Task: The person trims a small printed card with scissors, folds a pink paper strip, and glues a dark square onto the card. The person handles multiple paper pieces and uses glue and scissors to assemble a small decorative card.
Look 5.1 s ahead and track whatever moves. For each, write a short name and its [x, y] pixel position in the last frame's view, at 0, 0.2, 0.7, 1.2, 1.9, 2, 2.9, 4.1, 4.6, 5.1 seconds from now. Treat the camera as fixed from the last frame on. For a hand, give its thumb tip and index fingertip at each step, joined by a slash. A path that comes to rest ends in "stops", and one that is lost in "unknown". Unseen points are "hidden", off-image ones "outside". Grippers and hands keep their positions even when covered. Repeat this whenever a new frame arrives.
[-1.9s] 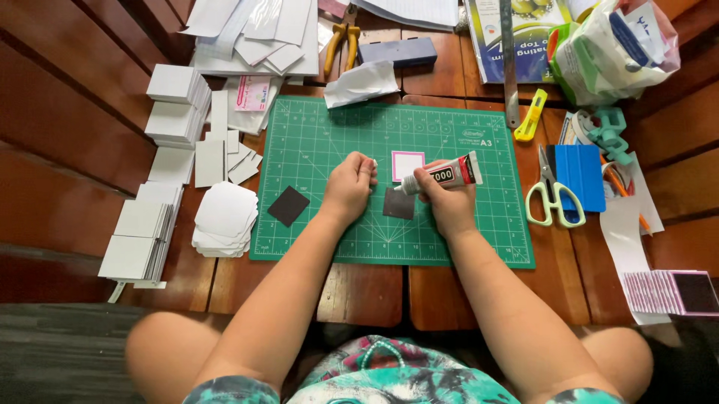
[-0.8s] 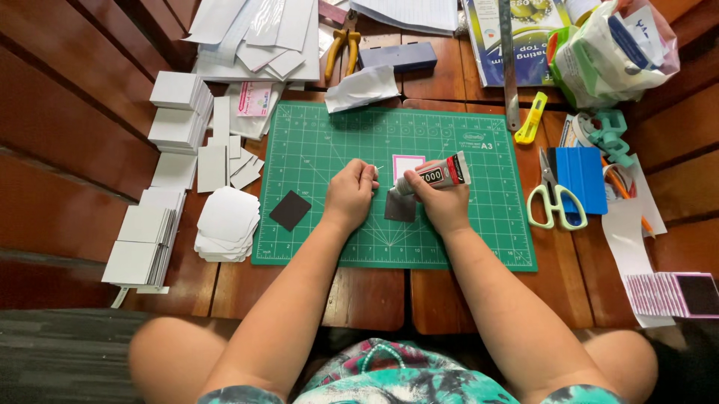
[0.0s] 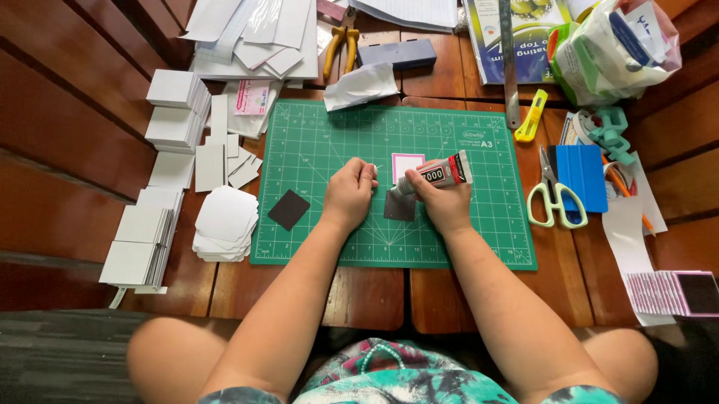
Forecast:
B-7000 glue tube: [436, 174] [438, 175] [447, 177] [455, 179] [465, 181] [466, 182] [461, 193] [460, 189] [462, 183] [466, 180]
right hand: [405, 170]/[418, 169] [407, 170]/[420, 170] [416, 169]/[426, 171] [426, 172]/[437, 174] [436, 176]/[446, 178] [437, 176]/[447, 177] [432, 195]/[442, 190] [431, 190]/[441, 187] [432, 182]/[443, 182] [436, 177]/[447, 178]

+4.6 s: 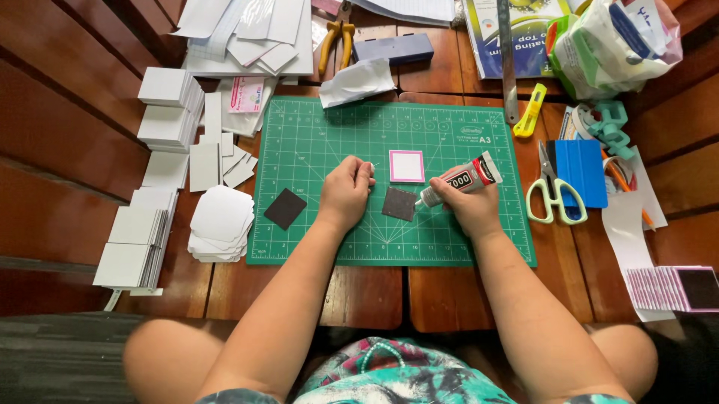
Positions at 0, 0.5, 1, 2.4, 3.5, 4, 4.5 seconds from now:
B-7000 glue tube: [461, 180] [465, 177] [463, 174] [429, 179] [434, 169] [436, 168] [434, 189]
right hand: [430, 179]/[441, 179] [434, 174]/[446, 175] [433, 171]/[442, 170] [398, 178]/[411, 175] [403, 168]/[414, 168] [407, 164]/[418, 165] [404, 188]/[415, 185]

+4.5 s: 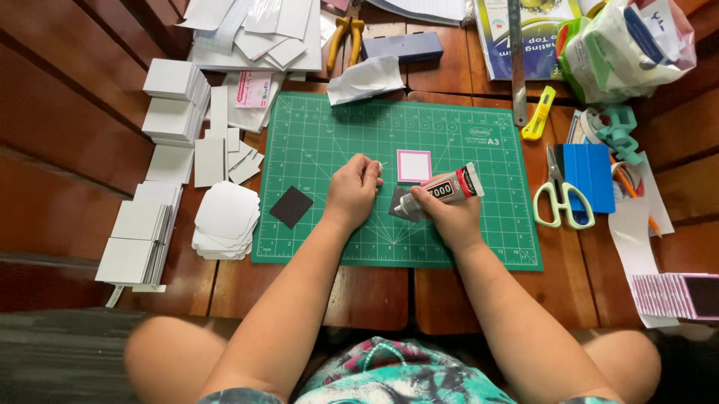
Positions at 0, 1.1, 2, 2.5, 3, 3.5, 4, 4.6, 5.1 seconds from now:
B-7000 glue tube: [442, 190] [451, 192] [466, 197] [474, 199] [485, 188] [451, 184] [459, 180] [442, 187] [484, 170]
right hand: [412, 188]/[422, 185] [421, 189]/[432, 189] [438, 192]/[449, 192] [445, 194]/[456, 194] [455, 181]/[463, 181] [419, 185]/[435, 177] [424, 181]/[441, 173] [415, 195]/[425, 185] [461, 162]/[462, 163]

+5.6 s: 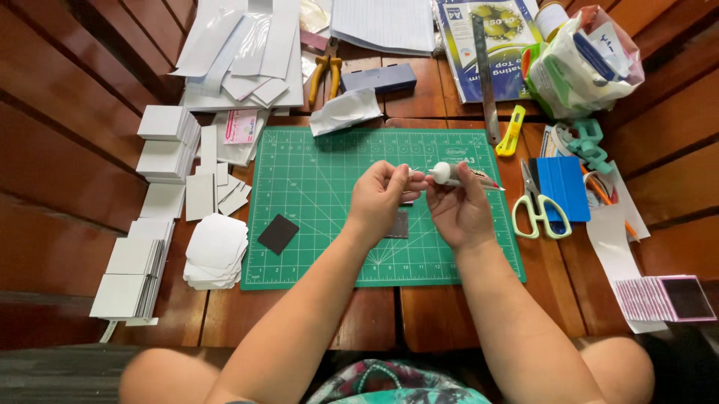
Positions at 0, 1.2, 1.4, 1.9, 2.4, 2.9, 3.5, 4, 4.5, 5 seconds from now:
B-7000 glue tube: [463, 177] [458, 177] [455, 179] [458, 182] [453, 193] [551, 145] [534, 146] [536, 153] stops
small white glue cap: [410, 172] [408, 185] [406, 187] [414, 187] [422, 199] hidden hidden [542, 183] stops
dark square: [395, 224] [395, 224] [395, 224] [395, 224] [395, 224] [395, 224] [394, 225] [395, 225] [406, 204] [406, 210]
left hand: [404, 164]/[406, 179] [422, 186]/[398, 179] [414, 190]/[406, 185] [412, 176]/[404, 210] [428, 201]/[411, 206] [368, 252]/[358, 207] [387, 246]/[387, 213] [388, 246]/[385, 219] [404, 210]/[412, 208] [392, 209]/[415, 208]
right hand: [466, 165]/[447, 167] [438, 173]/[436, 176] [436, 173]/[433, 180] [439, 178]/[434, 180] [442, 183]/[434, 192] [532, 159]/[561, 141] [526, 155]/[546, 142] [522, 182]/[542, 166] [465, 219]/[478, 199] [413, 233]/[425, 195]

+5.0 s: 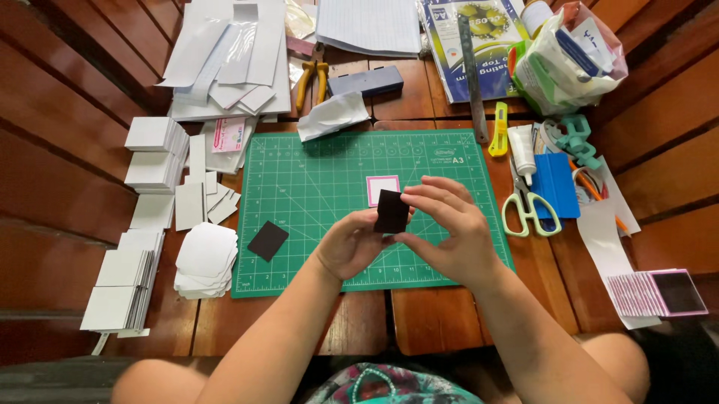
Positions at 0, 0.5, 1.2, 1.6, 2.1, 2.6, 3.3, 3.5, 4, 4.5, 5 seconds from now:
dark square: [391, 212] [411, 212] [465, 201] [452, 198] [391, 212] [383, 212] stops
pink-bordered white card: [383, 189] [383, 189] [385, 193] [371, 196] [382, 211] stops
left hand: [375, 212]/[397, 211] [359, 190]/[408, 207] [386, 214]/[375, 176] [354, 188]/[361, 187] [367, 195]/[380, 189] stops
right hand: [395, 236]/[405, 198] [411, 234]/[419, 205] [476, 219]/[470, 199] [460, 220]/[455, 199] [398, 232]/[401, 204] [394, 225]/[395, 192] [393, 226]/[391, 191] [392, 226]/[390, 190] [391, 227]/[388, 188] [391, 227]/[388, 178] [390, 227]/[388, 178]

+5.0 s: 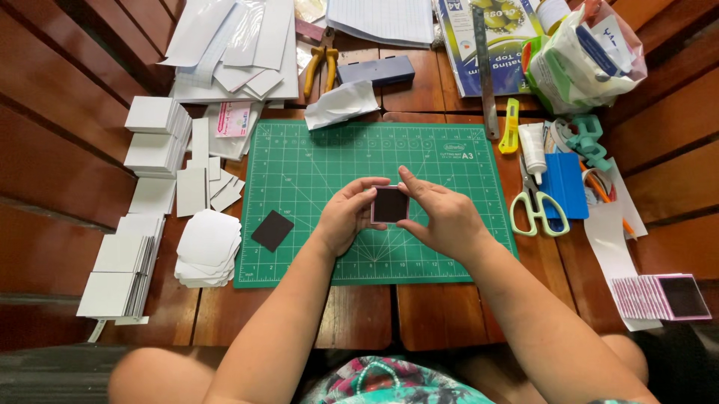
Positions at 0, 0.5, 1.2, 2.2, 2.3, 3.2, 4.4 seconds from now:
right hand: [399, 221]/[401, 171] [399, 221]/[400, 170] [396, 222]/[399, 173] [395, 222]/[393, 182] [393, 223]/[394, 185] [414, 197]/[412, 183] [404, 195]/[406, 189]

